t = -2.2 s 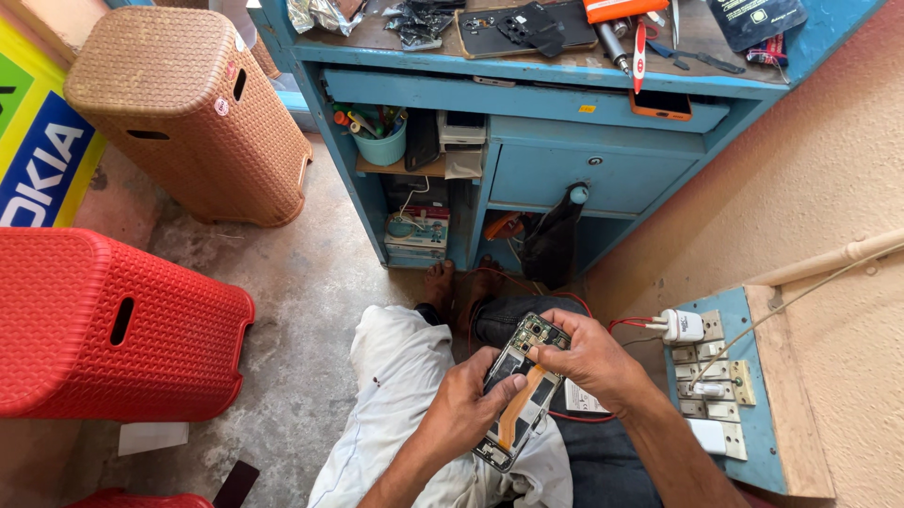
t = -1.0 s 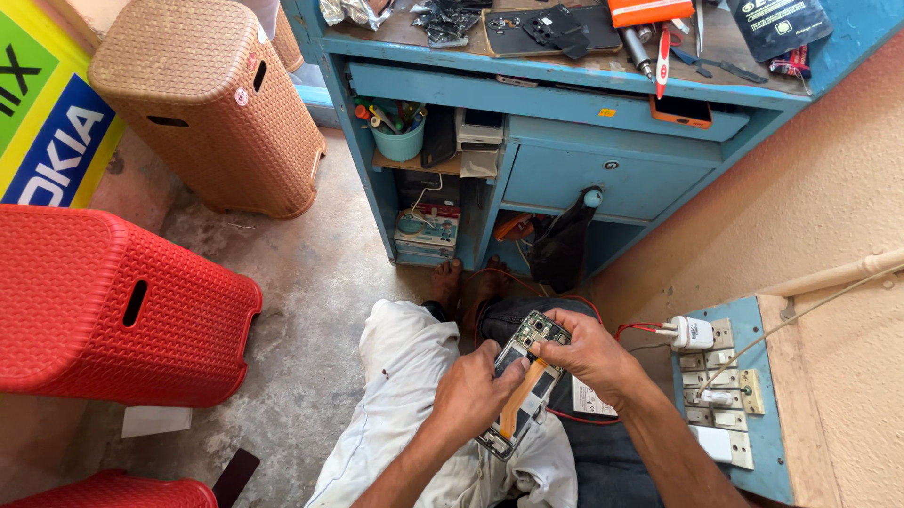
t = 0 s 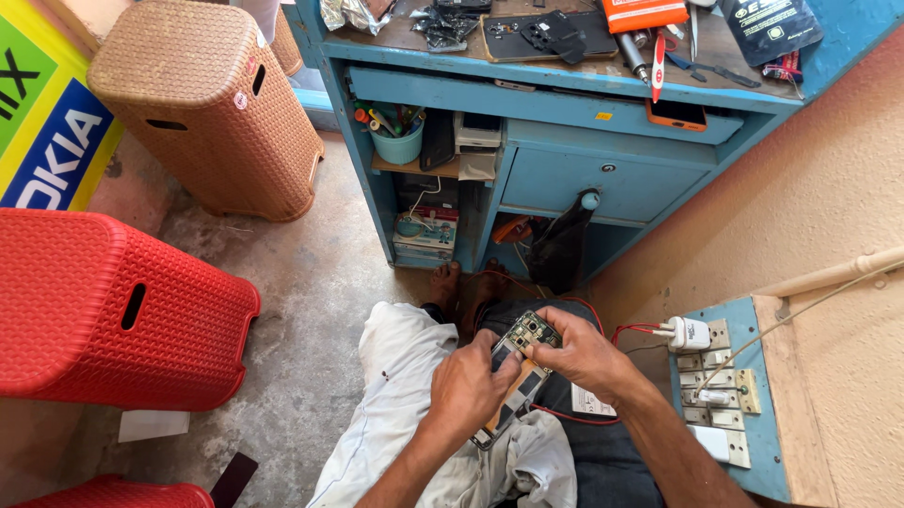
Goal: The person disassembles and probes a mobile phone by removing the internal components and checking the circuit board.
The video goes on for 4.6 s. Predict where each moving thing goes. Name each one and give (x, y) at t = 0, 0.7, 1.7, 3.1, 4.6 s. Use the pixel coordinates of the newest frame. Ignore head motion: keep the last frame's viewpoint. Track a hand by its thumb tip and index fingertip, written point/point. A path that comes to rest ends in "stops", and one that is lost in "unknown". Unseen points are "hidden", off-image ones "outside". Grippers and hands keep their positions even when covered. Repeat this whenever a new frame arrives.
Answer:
opened smartphone: (511, 381) (505, 377) (495, 355) (503, 346) (494, 348)
white phone battery: (590, 394) (590, 394) (536, 381) (510, 358) (498, 366)
left hand: (519, 353)/(494, 356) (507, 347)/(497, 351) (488, 333)/(492, 335) (474, 333)/(492, 321) (475, 340)/(477, 312)
right hand: (526, 347)/(520, 337) (545, 333)/(540, 314) (544, 375)/(537, 349) (529, 345)/(530, 326) (527, 365)/(529, 327)

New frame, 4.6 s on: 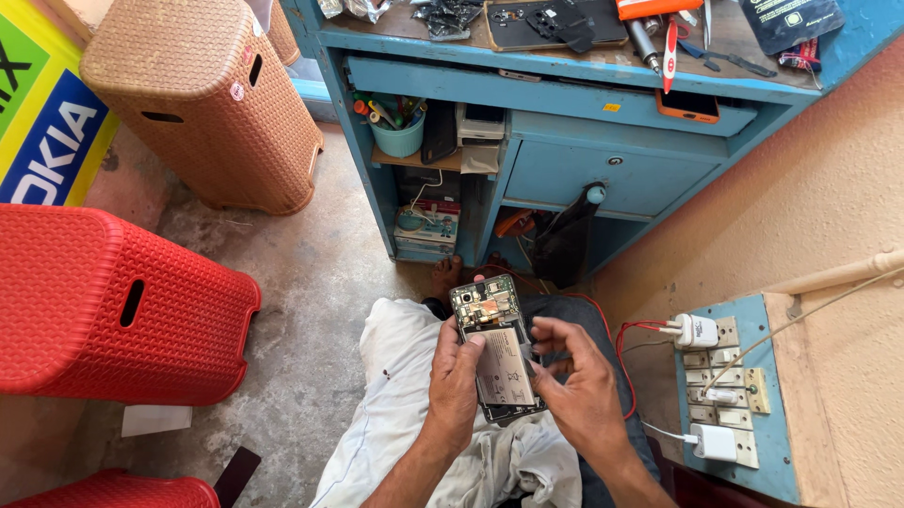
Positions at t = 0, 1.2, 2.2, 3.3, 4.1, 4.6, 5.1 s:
opened smartphone: (497, 347) (500, 350) (501, 358) (511, 361) (495, 364) stops
left hand: (477, 340)/(479, 311) (491, 337)/(484, 310) (503, 339)/(481, 306) (502, 340)/(501, 327) (485, 338)/(487, 332) (495, 340)/(495, 333) (493, 340)/(496, 324)
right hand: (530, 366)/(532, 327) (534, 352)/(533, 346) (525, 352)/(522, 349) (533, 334)/(525, 326) (519, 355)/(509, 338) (523, 347)/(517, 336) (519, 348)/(516, 340)

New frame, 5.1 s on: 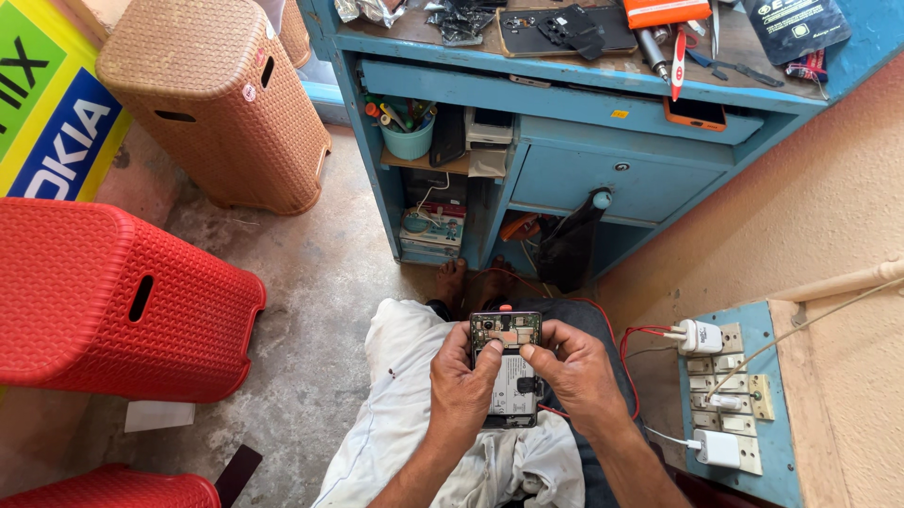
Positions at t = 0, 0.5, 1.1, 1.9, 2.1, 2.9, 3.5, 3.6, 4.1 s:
left hand: (499, 342)/(502, 326) (496, 342)/(497, 338) (498, 344)/(499, 332) (496, 344)/(500, 333) (492, 341)/(494, 336) (488, 350)/(487, 338) (491, 351)/(498, 335) (493, 350)/(502, 337) (484, 351)/(491, 330)
right hand: (524, 351)/(521, 343) (524, 352)/(521, 343) (527, 350)/(521, 340) (523, 353)/(516, 343) (519, 355)/(512, 345) (514, 354)/(508, 347) (530, 337)/(515, 331) (536, 334)/(520, 331) (520, 352)/(504, 347)

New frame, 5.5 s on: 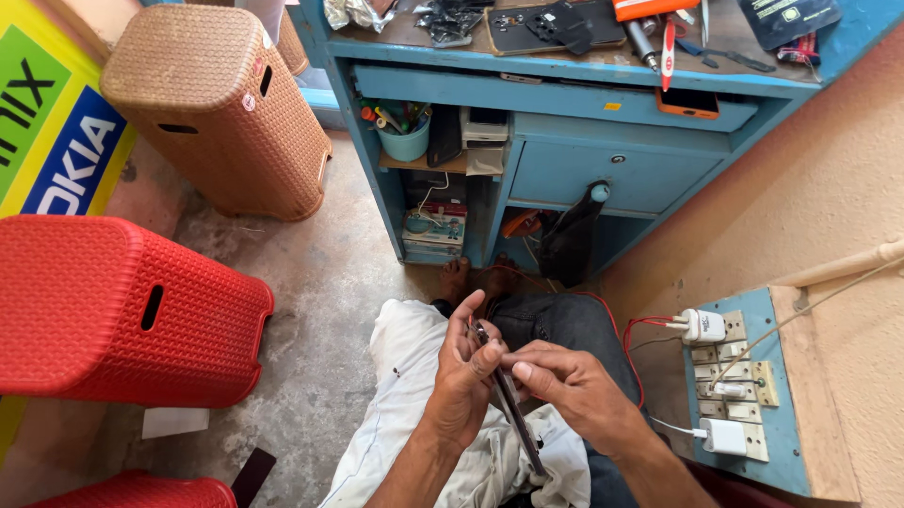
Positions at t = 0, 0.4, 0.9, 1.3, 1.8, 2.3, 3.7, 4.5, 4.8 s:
opened smartphone: (508, 398) (494, 406) (496, 412) (503, 410) (497, 405) (498, 395) stops
left hand: (495, 346)/(478, 297) (464, 358)/(484, 297) (464, 359)/(488, 300) (496, 349)/(484, 302) (503, 343)/(475, 301) (518, 337)/(466, 303) (512, 331)/(461, 309) stops
right hand: (517, 373)/(496, 365) (505, 389)/(491, 373) (503, 390)/(493, 376) (511, 390)/(498, 377) (512, 399)/(496, 371) (518, 387)/(500, 360) stops

